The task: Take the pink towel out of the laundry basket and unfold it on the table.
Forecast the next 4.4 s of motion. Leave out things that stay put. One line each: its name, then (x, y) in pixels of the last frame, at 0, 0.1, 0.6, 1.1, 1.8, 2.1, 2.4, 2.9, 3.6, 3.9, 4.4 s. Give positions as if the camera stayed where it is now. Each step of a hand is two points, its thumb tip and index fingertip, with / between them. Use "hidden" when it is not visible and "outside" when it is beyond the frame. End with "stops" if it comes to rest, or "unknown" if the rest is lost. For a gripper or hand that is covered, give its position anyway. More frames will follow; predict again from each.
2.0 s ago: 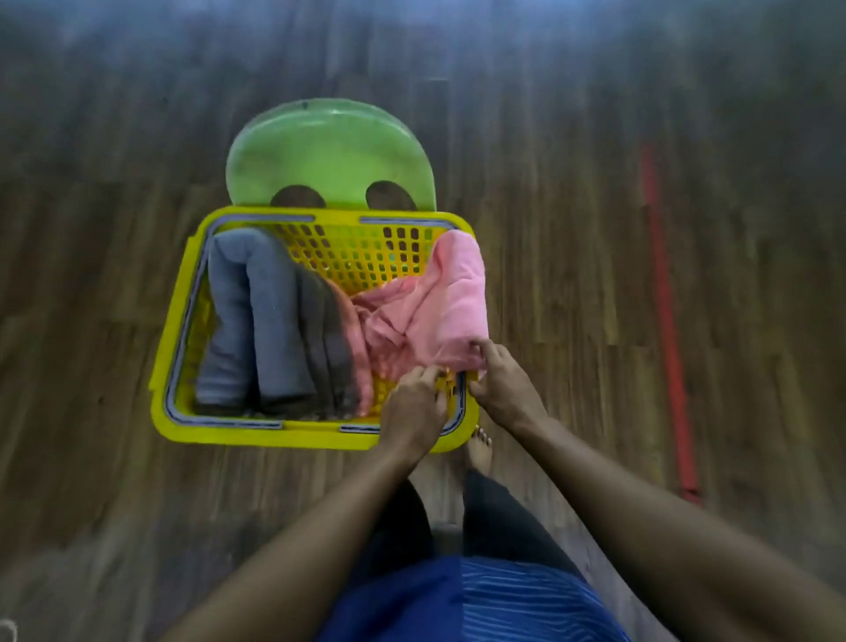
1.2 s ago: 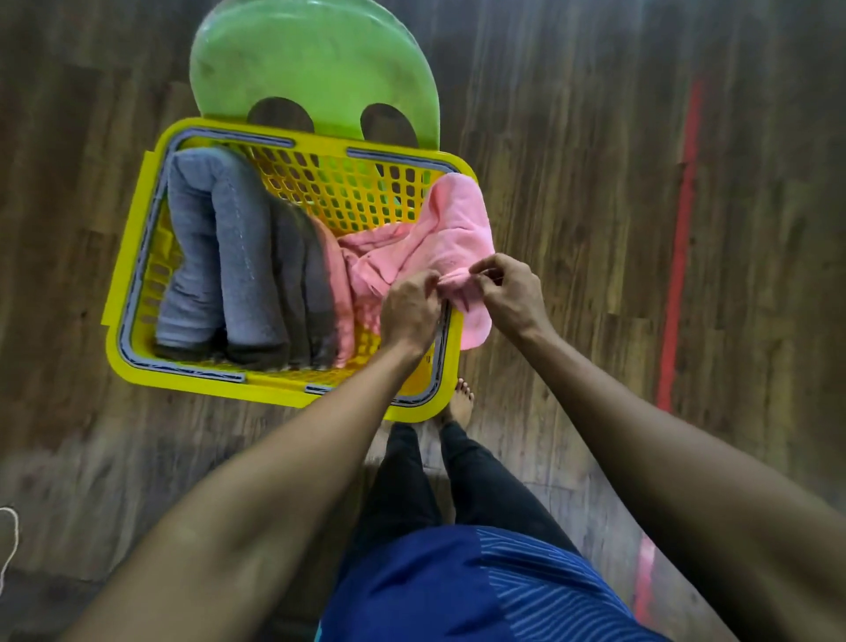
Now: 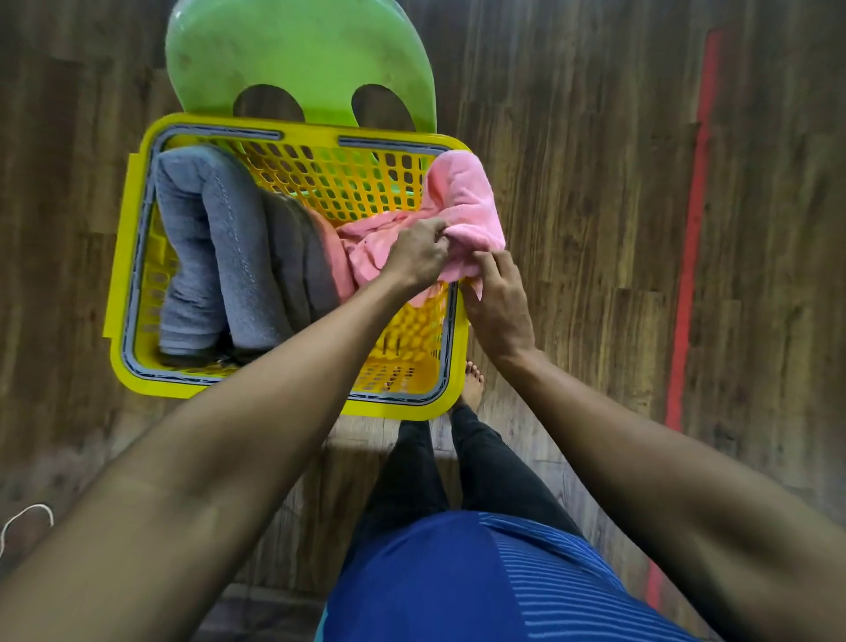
pink towel: (434, 228) (432, 227) (442, 255) (434, 256) (439, 266) (439, 262) (432, 259) (429, 263) (445, 286) (460, 280) (469, 270)
left hand: (445, 233)/(456, 230) (447, 234)/(457, 232) (438, 233)/(442, 219) (450, 298)/(463, 293) (469, 320)/(458, 330) (440, 277)/(423, 245) (455, 271)/(449, 276) (454, 288)/(451, 286) (462, 241)/(468, 224) (450, 228)/(449, 235) (401, 219)/(415, 214)
right hand: (465, 276)/(468, 258) (469, 268)/(466, 254) (471, 298)/(465, 291) (471, 286)/(473, 298) (513, 317)/(494, 313) (482, 254)/(474, 236) (468, 255)/(457, 240) (467, 221)/(475, 212) (481, 235)/(480, 235) (504, 212)/(499, 211) (519, 185)/(515, 189)

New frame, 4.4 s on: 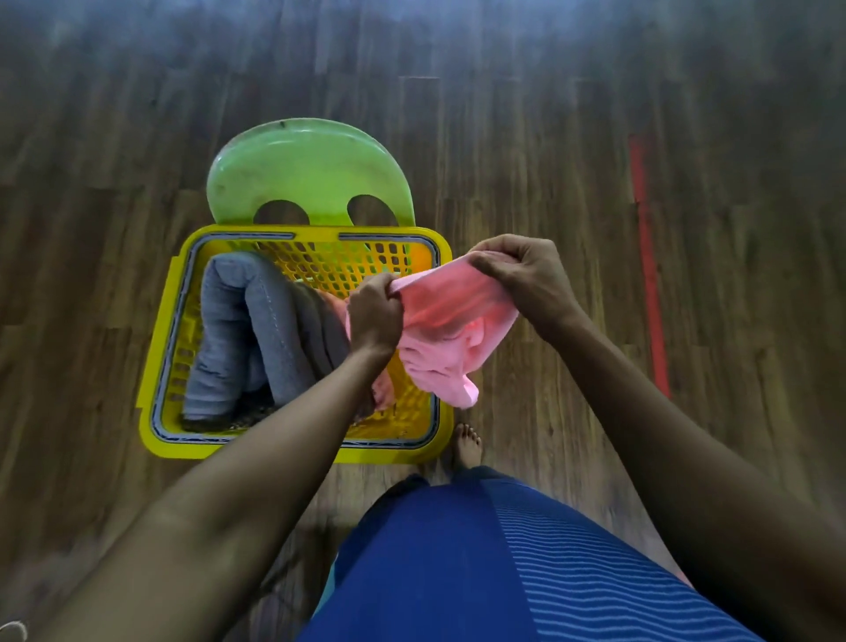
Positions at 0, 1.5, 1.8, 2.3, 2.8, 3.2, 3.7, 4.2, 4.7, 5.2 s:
pink towel: (447, 324) (441, 303) (451, 289) (450, 298) (501, 287) (487, 315) (497, 308) (505, 311) (516, 295) (516, 306)
left hand: (391, 289)/(401, 285) (478, 173)/(477, 186) (472, 206)/(458, 209) (531, 127)/(501, 164) (491, 182)/(462, 213) (527, 161)/(521, 183) (517, 183)/(499, 209) (522, 181)/(502, 209) (513, 194)/(495, 218) (542, 172)/(537, 192)
right hand: (473, 258)/(471, 261) (457, 214)/(467, 219) (529, 160)/(523, 181) (532, 134)/(528, 125) (735, 58)/(705, 71) (523, 179)/(520, 181) (577, 161)/(577, 172) (572, 179)/(572, 197) (593, 166)/(605, 189) (538, 191)/(545, 201)

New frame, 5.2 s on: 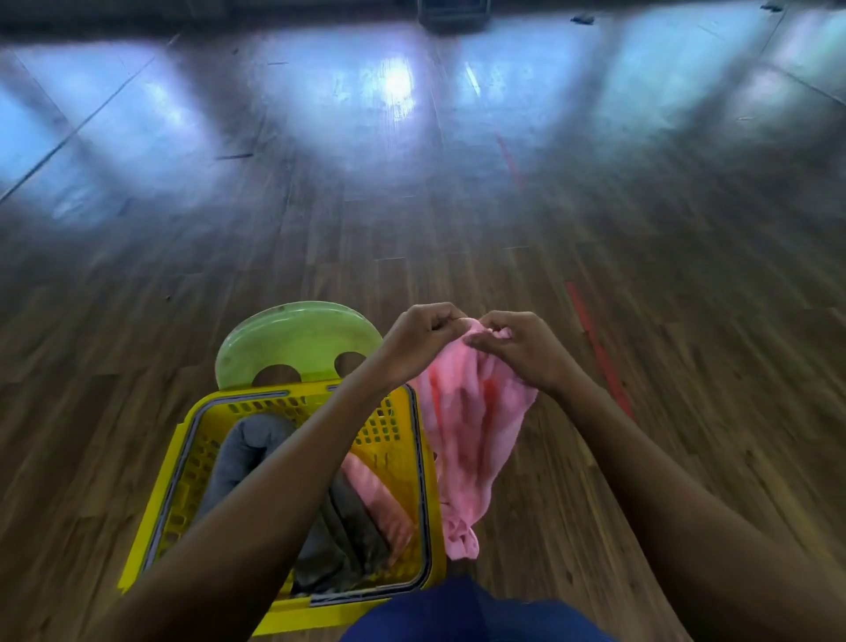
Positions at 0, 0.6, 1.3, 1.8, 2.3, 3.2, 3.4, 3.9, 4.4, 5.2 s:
pink towel: (469, 421) (476, 421) (505, 401) (596, 481) outside hidden hidden outside outside outside
left hand: (467, 324)/(467, 337) (478, 318)/(460, 335) (508, 270)/(491, 292) (808, 387)/(771, 399) unknown
right hand: (467, 336)/(475, 342) (474, 337)/(473, 336) (572, 310)/(590, 259) outside unknown

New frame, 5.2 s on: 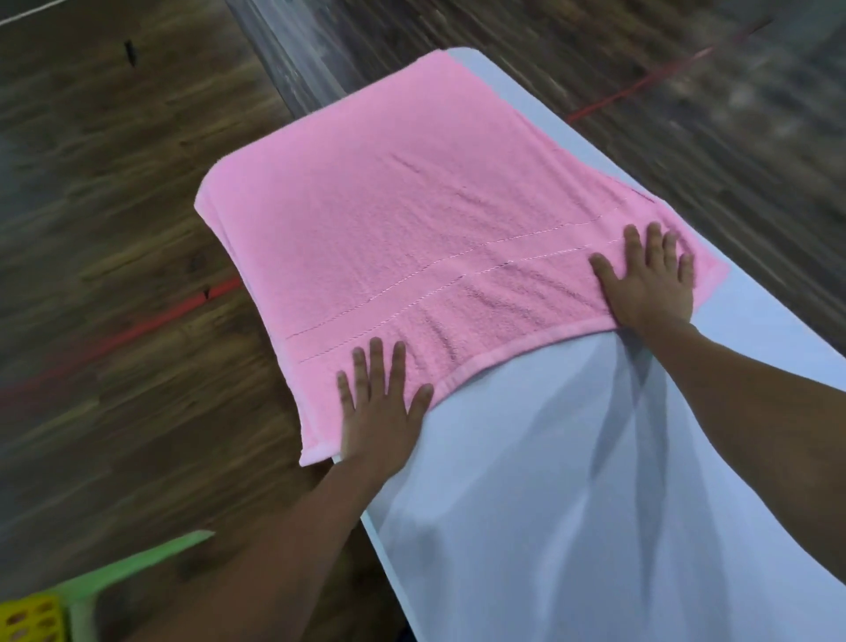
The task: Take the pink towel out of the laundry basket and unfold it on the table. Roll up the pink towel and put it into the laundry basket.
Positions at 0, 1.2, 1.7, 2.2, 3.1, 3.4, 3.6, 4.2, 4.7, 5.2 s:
pink towel: (416, 232) (570, 448) (548, 409) (548, 409) (548, 409) (548, 409) (548, 409) (532, 394) (574, 428) (561, 390)
left hand: (425, 386)/(393, 340) outside outside outside outside outside outside outside outside outside
right hand: (598, 256)/(633, 229) outside outside outside outside outside outside outside outside outside

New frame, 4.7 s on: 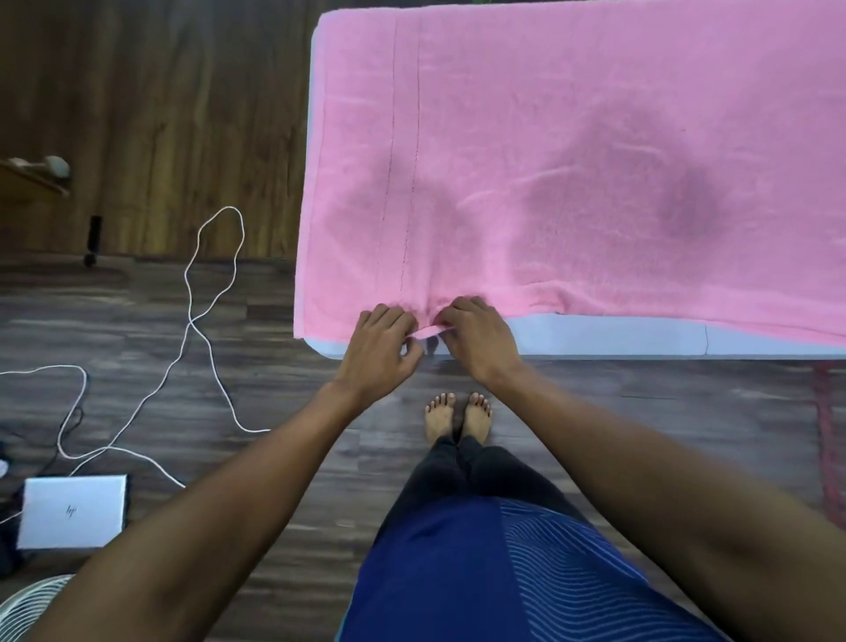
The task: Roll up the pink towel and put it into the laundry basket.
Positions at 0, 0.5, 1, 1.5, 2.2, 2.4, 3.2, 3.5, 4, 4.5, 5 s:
pink towel: (601, 165) (631, 174) (648, 175) (654, 175) (675, 196) (671, 199) (650, 215) (689, 199) (695, 191) (676, 194) (646, 209)
left hand: (412, 339)/(409, 335) (442, 367)/(449, 362) (466, 386)/(472, 356) (465, 371)/(469, 363) (530, 387)/(537, 375) (618, 399)/(629, 374) (700, 391)/(689, 389) (712, 417)/(714, 379) (783, 402)/(770, 393) (838, 356)/outside outside
right hand: (443, 329)/(437, 319) (480, 369)/(477, 362) (493, 365)/(486, 356) (567, 352)/(563, 347) (644, 384)/(651, 377) (653, 393)/(650, 380) (755, 391)/(751, 381) (790, 394)/(770, 380) (841, 395)/(822, 380) outside outside

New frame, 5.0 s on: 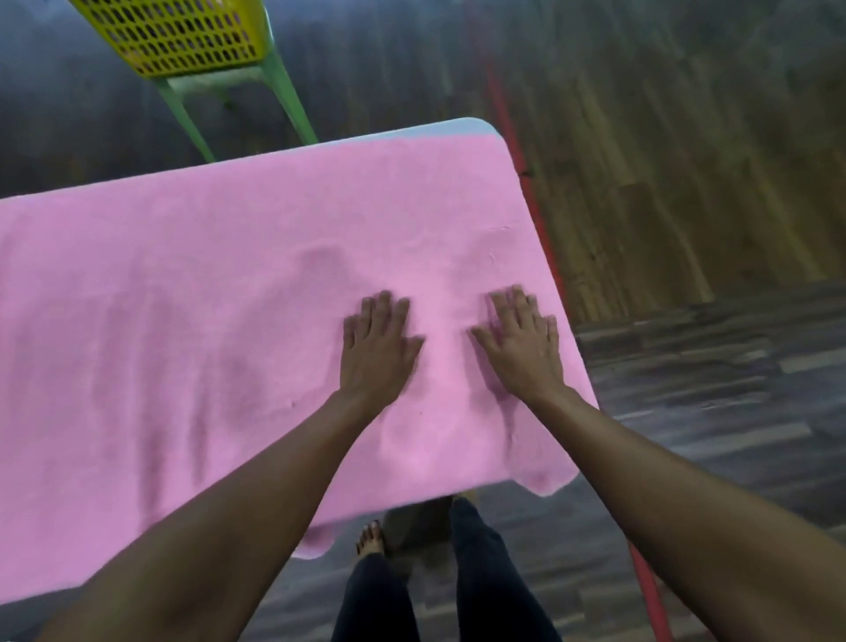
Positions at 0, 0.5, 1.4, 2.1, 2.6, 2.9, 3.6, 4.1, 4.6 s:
pink towel: (238, 351) (256, 323) (288, 280) (285, 269) (274, 288) (271, 300) (171, 325) (132, 353) (106, 370)
left hand: (417, 337)/(401, 298) (436, 311)/(413, 268) (412, 184)/(393, 154) (403, 165)/(381, 140) (395, 189)/(367, 162) (397, 190)/(368, 163) (88, 256)/(72, 243) (44, 299)/(19, 274) outside
right hand: (478, 327)/(499, 291) (484, 309)/(504, 269) (448, 179)/(469, 148) (447, 156)/(468, 130) (440, 203)/(454, 169) (448, 202)/(461, 168) (177, 253)/(194, 221) (144, 280)/(164, 241) (102, 473)/(129, 427)

